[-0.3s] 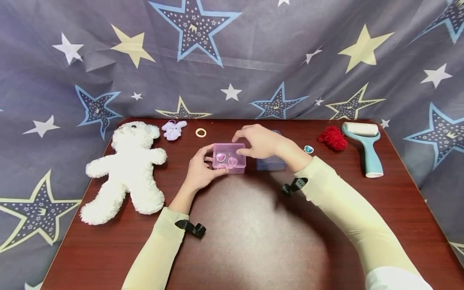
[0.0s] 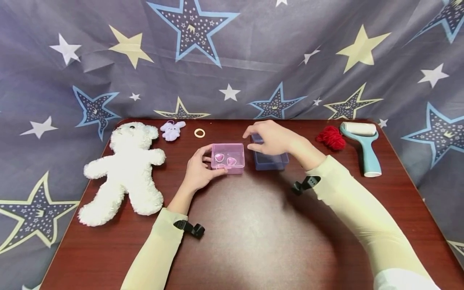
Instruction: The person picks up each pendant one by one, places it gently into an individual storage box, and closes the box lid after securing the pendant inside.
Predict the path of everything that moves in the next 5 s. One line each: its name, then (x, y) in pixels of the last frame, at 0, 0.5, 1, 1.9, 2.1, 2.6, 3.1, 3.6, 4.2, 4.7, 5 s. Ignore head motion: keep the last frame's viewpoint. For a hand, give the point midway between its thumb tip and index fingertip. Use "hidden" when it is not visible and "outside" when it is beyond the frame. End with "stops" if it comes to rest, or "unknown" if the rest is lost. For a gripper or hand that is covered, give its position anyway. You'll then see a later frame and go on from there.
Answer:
blue heart pendant: (307, 149) (307, 149) (307, 149) (307, 149) (307, 150) (307, 150) (308, 150) (297, 140) (273, 146) (267, 155) (267, 155)
left hand: (217, 158) (214, 157) (234, 149) (261, 153) (262, 154) (264, 157) (263, 157) (263, 157) (264, 157) (265, 158) (263, 162)
right hand: (241, 143) (254, 141) (277, 134) (302, 146) (303, 149) (301, 152) (301, 151) (290, 141) (268, 148) (261, 156) (260, 157)

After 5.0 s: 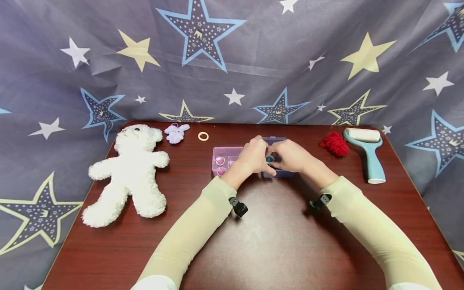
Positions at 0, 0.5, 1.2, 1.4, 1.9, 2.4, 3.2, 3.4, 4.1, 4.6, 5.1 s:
blue heart pendant: (309, 168) (309, 168) (309, 168) (309, 168) (309, 168) (309, 168) (309, 168) (309, 167) (305, 149) (286, 154) (281, 159)
right hand: (264, 161) (265, 162) (263, 164) (264, 164) (276, 154) (302, 157) (302, 168) (301, 168) (298, 151) (280, 155) (276, 160)

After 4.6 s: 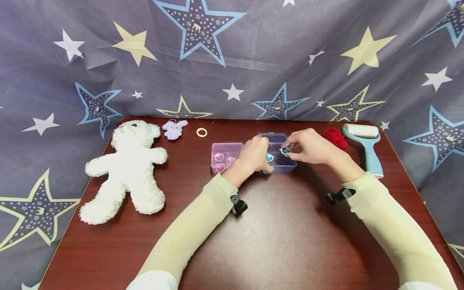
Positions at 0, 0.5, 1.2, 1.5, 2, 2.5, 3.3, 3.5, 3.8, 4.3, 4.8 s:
blue heart pendant: (286, 151) (281, 155) (279, 159) (279, 160) (280, 161) (281, 162) (283, 167) stops
right hand: (279, 151) (275, 156) (273, 163) (273, 164) (273, 165) (276, 165) (274, 158) (277, 146) (282, 133) (281, 136) (284, 127)

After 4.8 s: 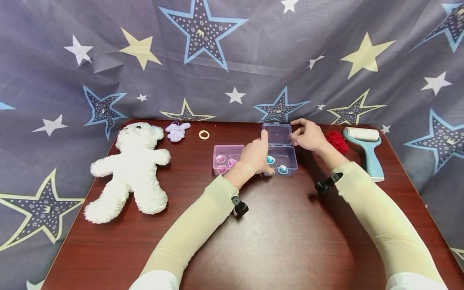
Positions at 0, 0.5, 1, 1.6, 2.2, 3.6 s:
right hand: (285, 130) (289, 123) (294, 131) (294, 151) (292, 160) (284, 161)

